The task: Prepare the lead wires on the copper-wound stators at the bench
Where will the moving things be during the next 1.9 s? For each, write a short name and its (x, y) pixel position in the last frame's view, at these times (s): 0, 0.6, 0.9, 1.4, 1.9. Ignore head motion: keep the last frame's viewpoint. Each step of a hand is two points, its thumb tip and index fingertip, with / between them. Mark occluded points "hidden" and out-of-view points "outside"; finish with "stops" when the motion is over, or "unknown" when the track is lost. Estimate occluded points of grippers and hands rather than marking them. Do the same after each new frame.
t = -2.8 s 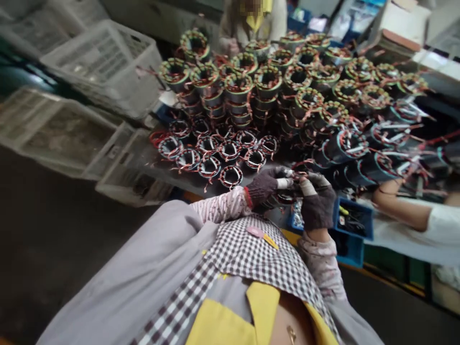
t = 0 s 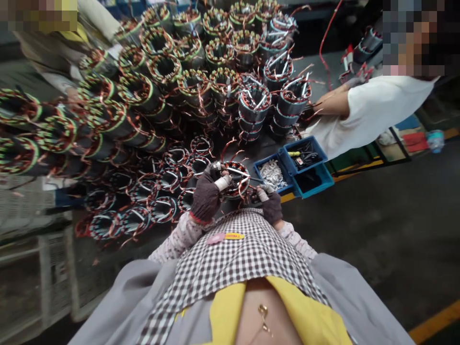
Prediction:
left hand: (233, 179)/(227, 166) (245, 184)/(234, 174) (235, 174)/(229, 168) (236, 174)/(229, 172) (239, 178)/(233, 166)

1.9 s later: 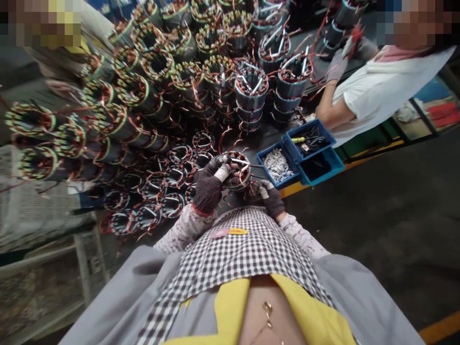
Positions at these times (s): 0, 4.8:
copper-wound stator with lead wires: (236, 171) (229, 149)
right hand: (257, 187)/(255, 183) (268, 175)/(264, 174)

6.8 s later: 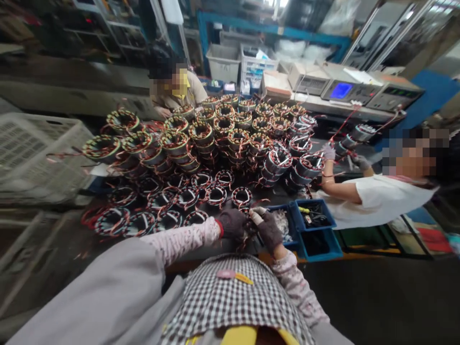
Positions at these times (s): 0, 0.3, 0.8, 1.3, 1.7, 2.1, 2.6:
copper-wound stator with lead wires: (250, 224) (246, 224) (244, 225) (240, 227) (243, 226) (245, 225) (246, 226)
left hand: (244, 232)/(242, 230) (234, 222)/(239, 217) (234, 231)/(240, 228) (241, 239)/(243, 229) (248, 218)/(245, 209) unknown
right hand: (251, 212)/(246, 217) (252, 222)/(250, 218) (251, 220)/(248, 219) (247, 224)/(244, 219) (249, 227)/(249, 218) (280, 227)/(276, 225) (258, 239)/(256, 241)

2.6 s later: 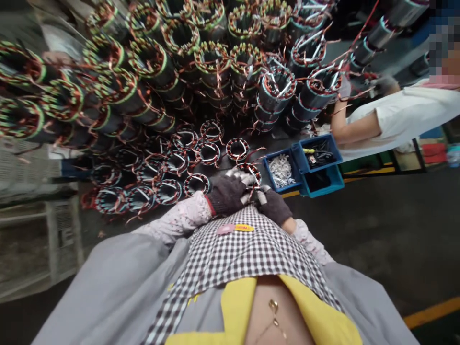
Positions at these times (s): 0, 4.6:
copper-wound stator with lead wires: (247, 178) (221, 176)
left hand: (250, 192)/(251, 179) (251, 193)/(261, 191)
right hand: (261, 189)/(259, 190) (260, 174)/(253, 167)

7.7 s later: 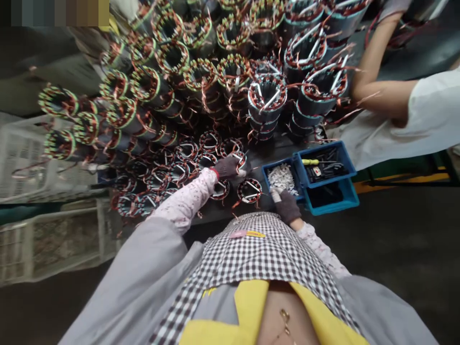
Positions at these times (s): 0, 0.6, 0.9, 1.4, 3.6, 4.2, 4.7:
left hand: (242, 174)/(241, 169) (247, 204)/(248, 194) (254, 205)/(249, 195) (245, 202)/(244, 193) (249, 209)/(252, 200) unknown
right hand: (275, 193)/(270, 192) (256, 190)/(254, 185) (248, 188)/(250, 184) (249, 188)/(252, 185) (295, 188)/(293, 181) (265, 203)/(266, 203) (244, 180)/(249, 181)

